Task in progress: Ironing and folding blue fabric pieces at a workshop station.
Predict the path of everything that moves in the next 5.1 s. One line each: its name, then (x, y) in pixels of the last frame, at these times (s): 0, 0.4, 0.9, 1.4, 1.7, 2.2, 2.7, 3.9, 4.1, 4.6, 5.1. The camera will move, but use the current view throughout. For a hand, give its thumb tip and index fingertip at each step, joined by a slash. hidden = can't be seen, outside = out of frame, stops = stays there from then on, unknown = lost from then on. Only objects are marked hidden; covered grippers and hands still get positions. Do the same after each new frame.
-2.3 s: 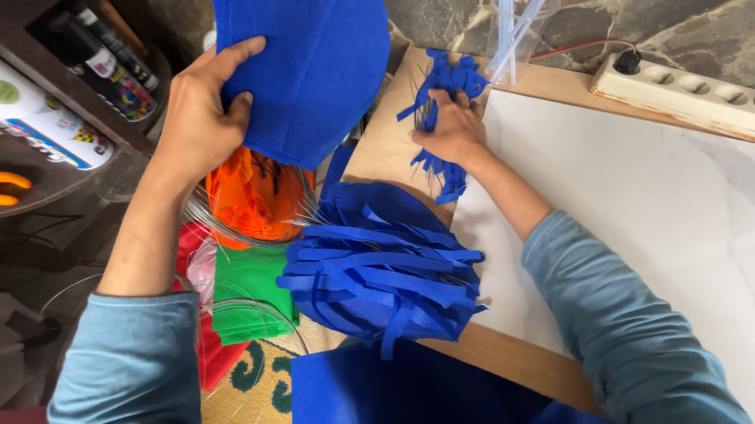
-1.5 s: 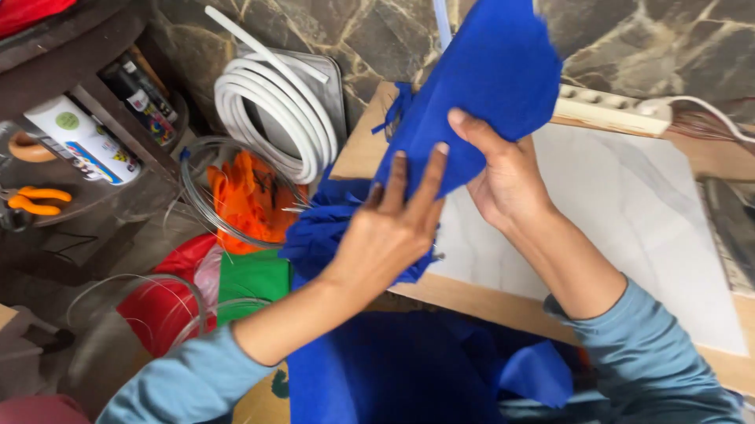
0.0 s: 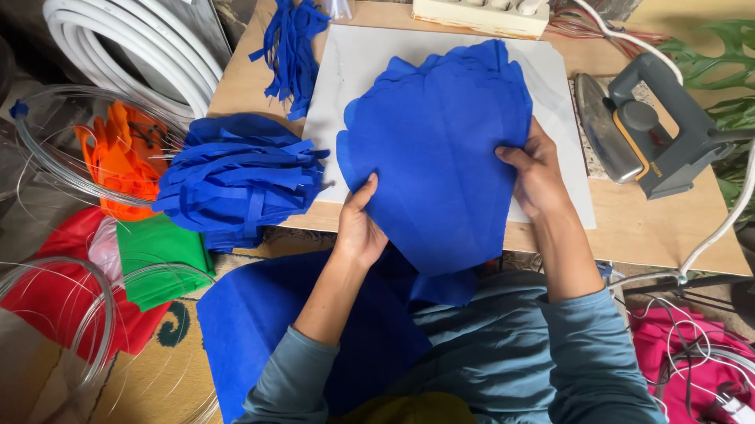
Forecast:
stack of blue fabric petals: (439, 153) (436, 153) (498, 103) (460, 154) (438, 153) (446, 154) (452, 151) (454, 172) (456, 169) (453, 199) (448, 200)
single blue fabric petal: hidden hidden hidden hidden hidden hidden hidden (675, 302) (646, 411) (463, 135) (465, 128)
left hand: (374, 178)/(376, 176) (377, 180)/(373, 176) (361, 183)/(372, 162) (353, 179)/(370, 164) (363, 179)/(356, 148) (411, 169)/(392, 138) (405, 155)/(390, 103) (399, 145)/(374, 105) (394, 141)/(383, 129) (388, 127)/(384, 117) (378, 129)/(382, 126)
right hand: (496, 150)/(501, 110) (490, 160)/(498, 124) (541, 104)/(561, 60) (427, 195)/(410, 165) (493, 157)/(500, 120) (495, 180)/(520, 145) (501, 159)/(535, 125) outside (711, 215)/(731, 211) (516, 120)/(513, 110) (529, 112)/(528, 95)

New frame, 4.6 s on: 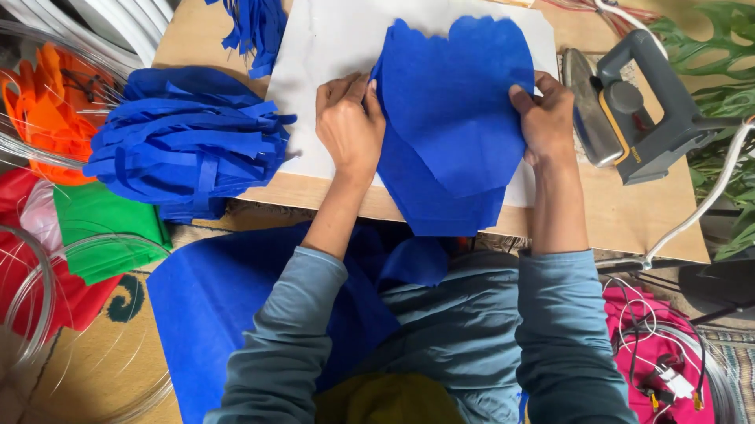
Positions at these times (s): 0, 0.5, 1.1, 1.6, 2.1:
stack of blue fabric petals: (439, 177) (435, 177) (429, 142) (431, 140) (424, 143)
single blue fabric petal: (454, 104) (457, 96) (441, 136) hidden hidden
left hand: (370, 89)/(366, 76) (358, 91)/(364, 88) (346, 98)/(341, 68) (366, 98)/(344, 75) (390, 102)/(342, 69)
right hand: (514, 90)/(511, 78) (530, 82)/(530, 62) (445, 132)/(459, 94) (395, 139)/(395, 108) (366, 143)/(382, 73)

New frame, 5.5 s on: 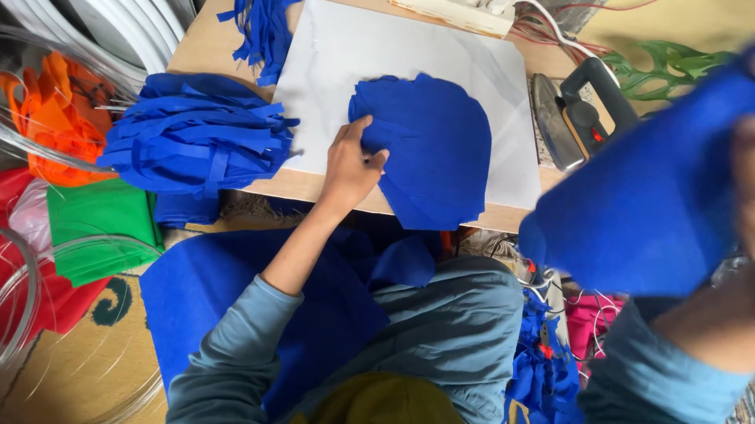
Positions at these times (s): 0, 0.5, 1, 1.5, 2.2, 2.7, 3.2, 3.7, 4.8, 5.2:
stack of blue fabric petals: (422, 151) (430, 153) (400, 143) (384, 156) (392, 149) (417, 165) (454, 259) (476, 339) (465, 346) (465, 346)
single blue fabric petal: (643, 194) (435, 147) hidden hidden hidden hidden hidden hidden (492, 341) (516, 343)
left hand: (381, 158)/(367, 121) (375, 160)/(351, 133) (394, 237)/(355, 193) (391, 242)/(364, 191) (403, 201)/(399, 164) (421, 225)/(412, 186) (405, 269)/(351, 217) (434, 327)/(423, 282) (441, 348)/(428, 294) (292, 296)/(286, 264)
right hand: (749, 140)/(731, 141) (380, 139)/(373, 95) (475, 157)/(492, 131) (450, 178)/(464, 147) (456, 190)/(464, 162) (525, 223)/(465, 218) (511, 304)/(520, 262) (522, 367)/(541, 346) (560, 364)/(561, 359) (545, 343)/(566, 332)

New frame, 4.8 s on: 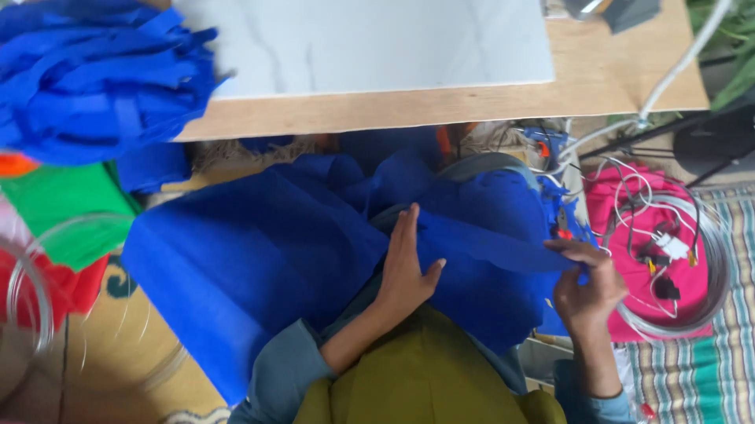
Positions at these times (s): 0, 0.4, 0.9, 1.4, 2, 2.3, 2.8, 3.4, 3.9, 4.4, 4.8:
single blue fabric petal: (495, 245) (527, 240) (478, 243) (478, 243) (478, 243) (478, 243) (478, 243) (478, 243) (478, 243) (482, 242) (595, 216)
large blue fabric sheet: (248, 265) (248, 265) (264, 265) (246, 281) (226, 276) (270, 191) outside (364, 24) (347, 51) stops
left hand: (440, 263)/(416, 210) (257, 244)/(236, 212) (120, 309)/(155, 289) (98, 338)/(119, 350) (143, 282)/(141, 289) (223, 219)/(246, 199) outside (364, 52)/outside (361, 56)/(351, 5) (363, 55)/(350, 5) (365, 47)/outside
right hand: (571, 257)/(572, 253) (558, 235)/(581, 219) (413, 249)/(412, 212) (355, 268)/(350, 227) (327, 332)/(315, 228) (297, 239)/(273, 201) outside outside (537, 211)/(541, 191) (537, 198)/(547, 188) (682, 252)/(672, 232)

